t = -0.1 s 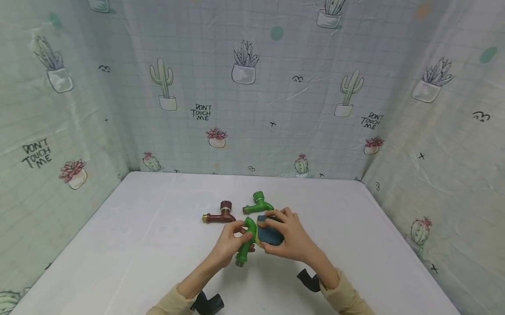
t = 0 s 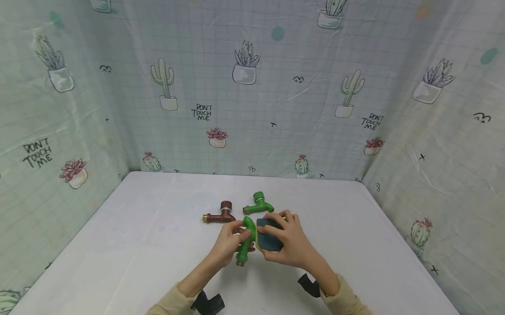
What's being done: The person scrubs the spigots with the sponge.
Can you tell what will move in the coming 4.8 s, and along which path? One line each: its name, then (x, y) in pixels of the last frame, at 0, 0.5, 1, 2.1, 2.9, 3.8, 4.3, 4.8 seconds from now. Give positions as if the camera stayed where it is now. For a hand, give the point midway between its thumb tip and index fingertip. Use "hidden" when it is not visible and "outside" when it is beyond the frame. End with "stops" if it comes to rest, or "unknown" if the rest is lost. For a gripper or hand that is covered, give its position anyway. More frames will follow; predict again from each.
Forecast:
green spigot: (249, 238) (249, 238) (250, 237) (252, 240) (257, 245) (257, 249) (258, 248) (256, 241)
yellow and blue sponge: (269, 234) (274, 231) (273, 233) (280, 225) (277, 232) (274, 227) (274, 223) (285, 220)
left hand: (249, 229) (246, 228) (247, 228) (248, 231) (258, 235) (259, 238) (261, 239) (255, 232)
right hand: (257, 242) (264, 237) (263, 241) (272, 230) (267, 238) (264, 232) (265, 227) (275, 220)

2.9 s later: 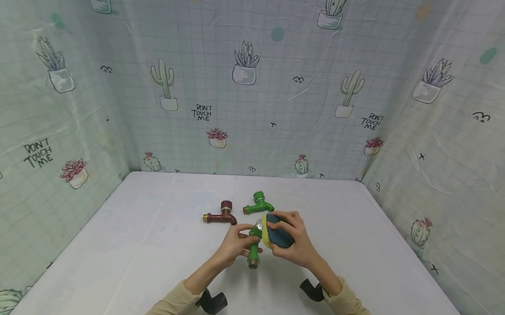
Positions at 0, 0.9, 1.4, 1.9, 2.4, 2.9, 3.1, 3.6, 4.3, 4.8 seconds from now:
green spigot: (255, 242) (256, 244) (256, 245) (253, 237) (247, 232) (226, 231) (222, 233) (227, 242) (237, 242) (237, 242)
yellow and blue sponge: (276, 231) (273, 226) (273, 222) (285, 219) (295, 221) (301, 221) (305, 221) stops
left hand: (257, 234) (259, 237) (260, 238) (255, 231) (241, 223) (218, 218) (217, 220) (221, 227) (217, 221) (233, 201)
right hand: (267, 237) (263, 231) (264, 226) (274, 219) (285, 221) (292, 221) (295, 221) stops

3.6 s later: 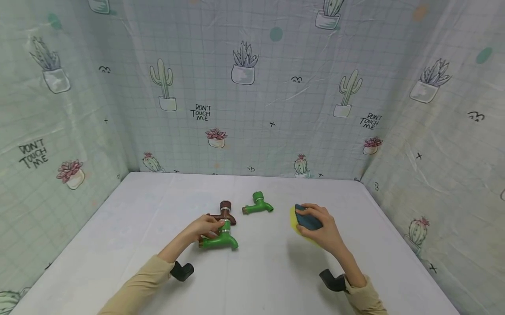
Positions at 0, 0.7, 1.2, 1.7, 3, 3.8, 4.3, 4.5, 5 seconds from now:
green spigot: (223, 240) (233, 240) stops
green spigot: (259, 206) (259, 206) (259, 206) (263, 204) (269, 199) (267, 210) (254, 222) (250, 228) (253, 234)
yellow and blue sponge: (305, 220) (303, 222) (303, 223) (308, 223) (309, 222) (287, 213) (271, 223) (266, 227) (274, 219)
left hand: (220, 227) (215, 221) (231, 201) (258, 192) (269, 203) (263, 206) (247, 212) (248, 216) (246, 219)
right hand: (296, 220) (294, 222) (294, 224) (299, 223) (300, 221) (277, 214) (260, 228) (254, 233) (261, 224)

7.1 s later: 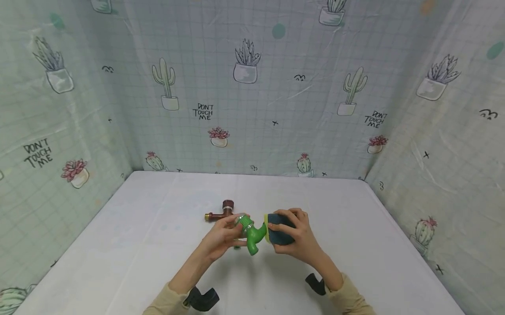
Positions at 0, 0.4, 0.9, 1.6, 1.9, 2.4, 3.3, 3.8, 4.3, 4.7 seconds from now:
green spigot: (253, 234) (251, 237) (257, 244) (249, 236) (250, 232) (257, 237) (252, 227) (263, 238) (252, 230) (253, 231)
yellow and blue sponge: (279, 228) (273, 229) (275, 222) (270, 236) (272, 239) (276, 226) (274, 234) (280, 219) (269, 231) (270, 230)
left hand: (247, 221) (249, 222) (254, 226) (245, 221) (247, 216) (256, 225) (251, 215) (255, 226) (251, 219) (251, 223)
right hand: (267, 235) (262, 235) (266, 228) (259, 244) (261, 248) (266, 230) (260, 242) (267, 226) (255, 238) (256, 237)

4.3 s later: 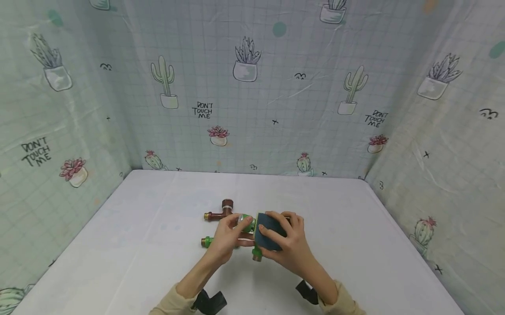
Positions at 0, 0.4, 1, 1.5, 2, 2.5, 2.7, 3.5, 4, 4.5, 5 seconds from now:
yellow and blue sponge: (270, 232) (270, 231) (271, 236) (280, 223) (271, 239) (281, 223) (286, 218) (276, 233) (283, 224) (286, 222) (288, 217)
left hand: (251, 220) (251, 224) (245, 217) (245, 220) (242, 222) (242, 236) (246, 237) (240, 228) (246, 232) (241, 230) (245, 225)
right hand: (256, 239) (257, 238) (260, 241) (267, 234) (256, 257) (269, 233) (274, 226) (265, 243) (272, 230) (276, 229) (275, 224)

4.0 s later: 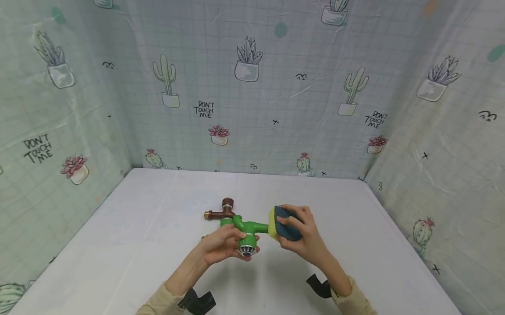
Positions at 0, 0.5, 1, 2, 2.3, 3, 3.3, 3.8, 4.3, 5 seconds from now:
green spigot: (249, 232) (247, 231) (248, 232) (250, 232) (246, 229) (255, 253) (259, 261) (261, 262) (259, 252) (257, 258)
yellow and blue sponge: (285, 223) (288, 222) (290, 217) (290, 230) (292, 231) (289, 229) (284, 232) (282, 229) (284, 226) (281, 225)
left hand: (247, 232) (243, 230) (246, 225) (242, 226) (239, 226) (255, 250) (261, 249) (262, 248) (259, 243) (261, 243)
right hand: (274, 229) (278, 228) (278, 224) (278, 238) (279, 244) (278, 238) (273, 239) (271, 239) (275, 236) (271, 233)

